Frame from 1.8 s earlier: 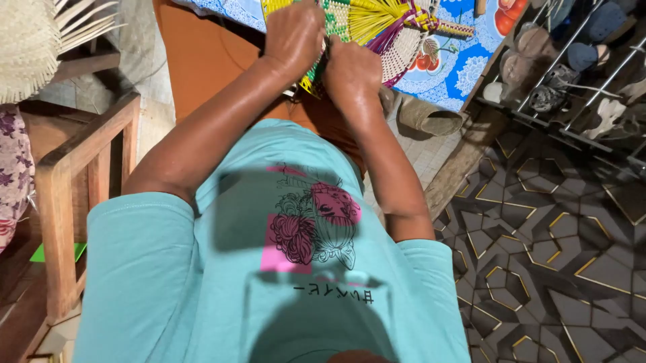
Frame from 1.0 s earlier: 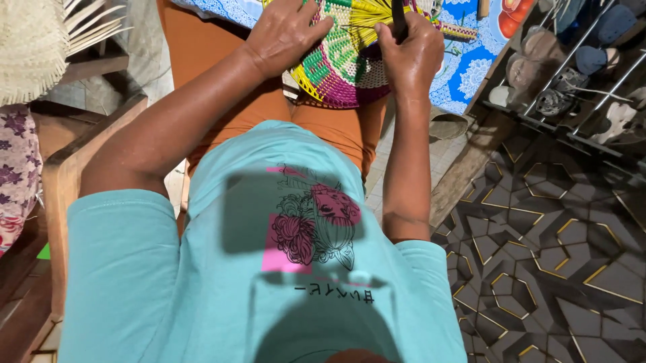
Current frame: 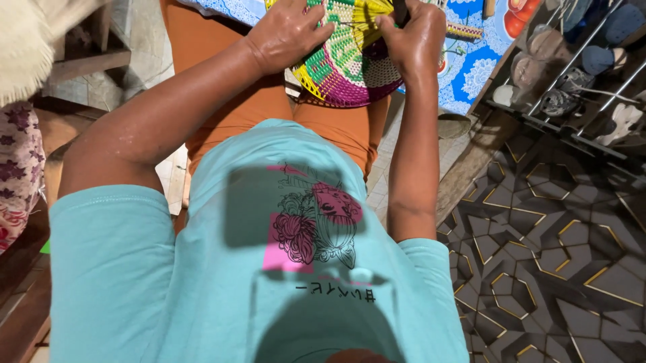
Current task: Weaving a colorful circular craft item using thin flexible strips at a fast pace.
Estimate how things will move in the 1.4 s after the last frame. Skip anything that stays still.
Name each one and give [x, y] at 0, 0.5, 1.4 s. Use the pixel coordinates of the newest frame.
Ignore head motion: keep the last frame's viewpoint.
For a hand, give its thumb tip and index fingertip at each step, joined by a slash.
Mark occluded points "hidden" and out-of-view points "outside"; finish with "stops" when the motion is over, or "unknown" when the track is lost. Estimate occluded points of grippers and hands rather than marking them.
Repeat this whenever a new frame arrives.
small dark knife: [400, 12] [402, 12] [361, 8]
thin green weaving strip: [361, 23] [363, 23] [317, 27]
left hand: [315, 25]/[325, 25] [311, 21]/[324, 19] [292, 45]/[289, 35]
right hand: [381, 17]/[398, 32] [378, 19]/[395, 24] [337, 21]/[360, 13]

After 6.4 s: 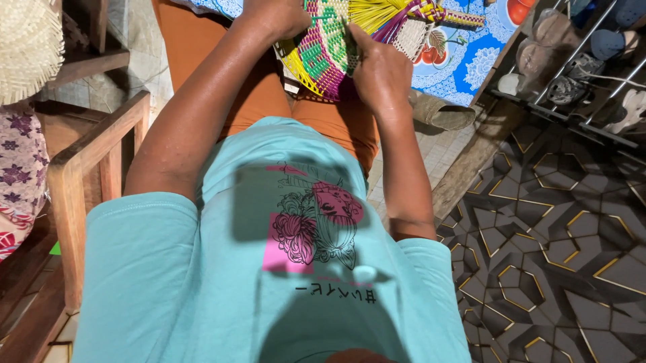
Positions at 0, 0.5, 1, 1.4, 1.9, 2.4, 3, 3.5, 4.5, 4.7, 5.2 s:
small dark knife: [348, 35] [344, 39] [337, 49] [371, 34] [391, 21] [394, 13] [398, 9] [398, 5] [403, 3] stops
right hand: [368, 47]/[351, 25] [361, 49]/[346, 29] [353, 52]/[345, 51] [341, 46]/[351, 36] [375, 26]/[391, 43] [377, 14]/[399, 34] [376, 7]/[389, 14] [371, 11]/[408, 21] [381, 12]/[404, 19] [382, 11]/[402, 18] [382, 10]/[398, 15]

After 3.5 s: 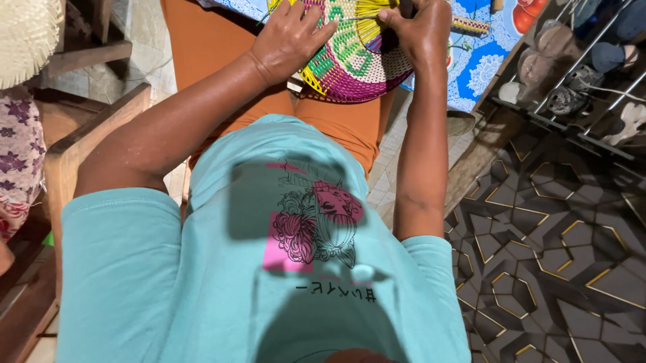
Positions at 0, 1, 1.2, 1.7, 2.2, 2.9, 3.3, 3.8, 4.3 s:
small dark knife: [407, 7] [412, 5] [412, 6] [412, 6] [413, 6] [411, 8] [409, 7] [409, 7] [370, 7]
left hand: [319, 23]/[332, 21] [318, 23]/[328, 21] [317, 21]/[327, 22] [317, 22]/[329, 21] [317, 22]/[327, 22] [317, 22]/[327, 22] [318, 22]/[328, 20] [316, 23]/[328, 20] [328, 19]/[312, 23]
right hand: [379, 12]/[416, 23] [389, 14]/[412, 21] [391, 12]/[410, 20] [391, 11]/[406, 17] [392, 9]/[410, 15] [391, 12]/[405, 18] [385, 13]/[409, 25] [386, 9]/[414, 24] [350, 14]/[368, 10]

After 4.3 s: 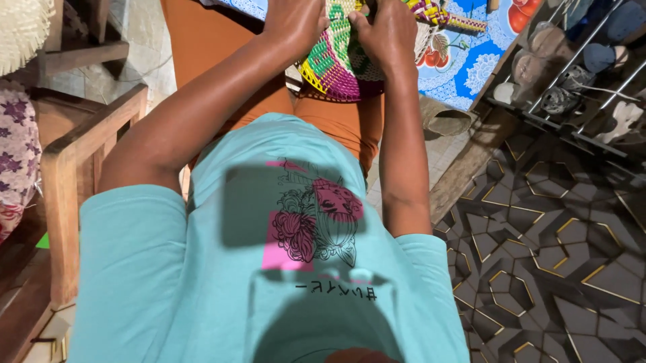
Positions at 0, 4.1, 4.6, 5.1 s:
colorful woven hand fan: [353, 28] [363, 29] [364, 31] [373, 31]
small dark knife: [370, 9] [348, 41] [348, 44] [357, 50]
right hand: [351, 15]/[369, 12] [371, 62]/[353, 35] [368, 63]/[353, 49] [363, 69]/[363, 47]

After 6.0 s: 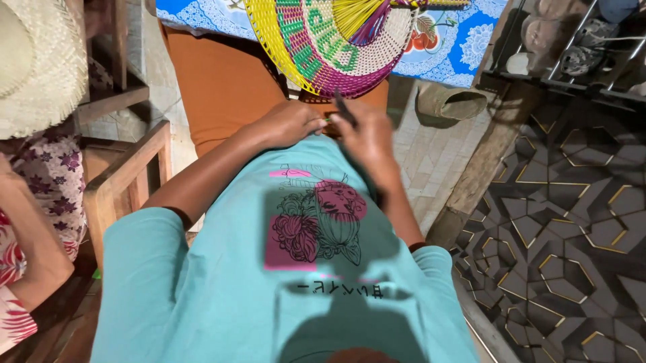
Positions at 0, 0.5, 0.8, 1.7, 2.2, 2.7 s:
colorful woven hand fan: [335, 24] [339, 23] [346, 34] [377, 38] stops
small dark knife: [343, 109] [407, 89] [427, 82] [456, 52] [436, 46] [424, 46]
thin green weaving strip: hidden hidden hidden [416, 45] [403, 43] [397, 43]
left hand: [326, 122]/[312, 137] [268, 36]/[266, 37] [298, 80]/[290, 90] [372, 71]/[373, 76] [361, 41]/[376, 36] [362, 41]/[374, 35]
right hand: [337, 117]/[340, 111] [386, 92]/[396, 107] [406, 83]/[410, 102] [438, 50]/[444, 73] [423, 45]/[436, 67] [418, 50]/[421, 63]

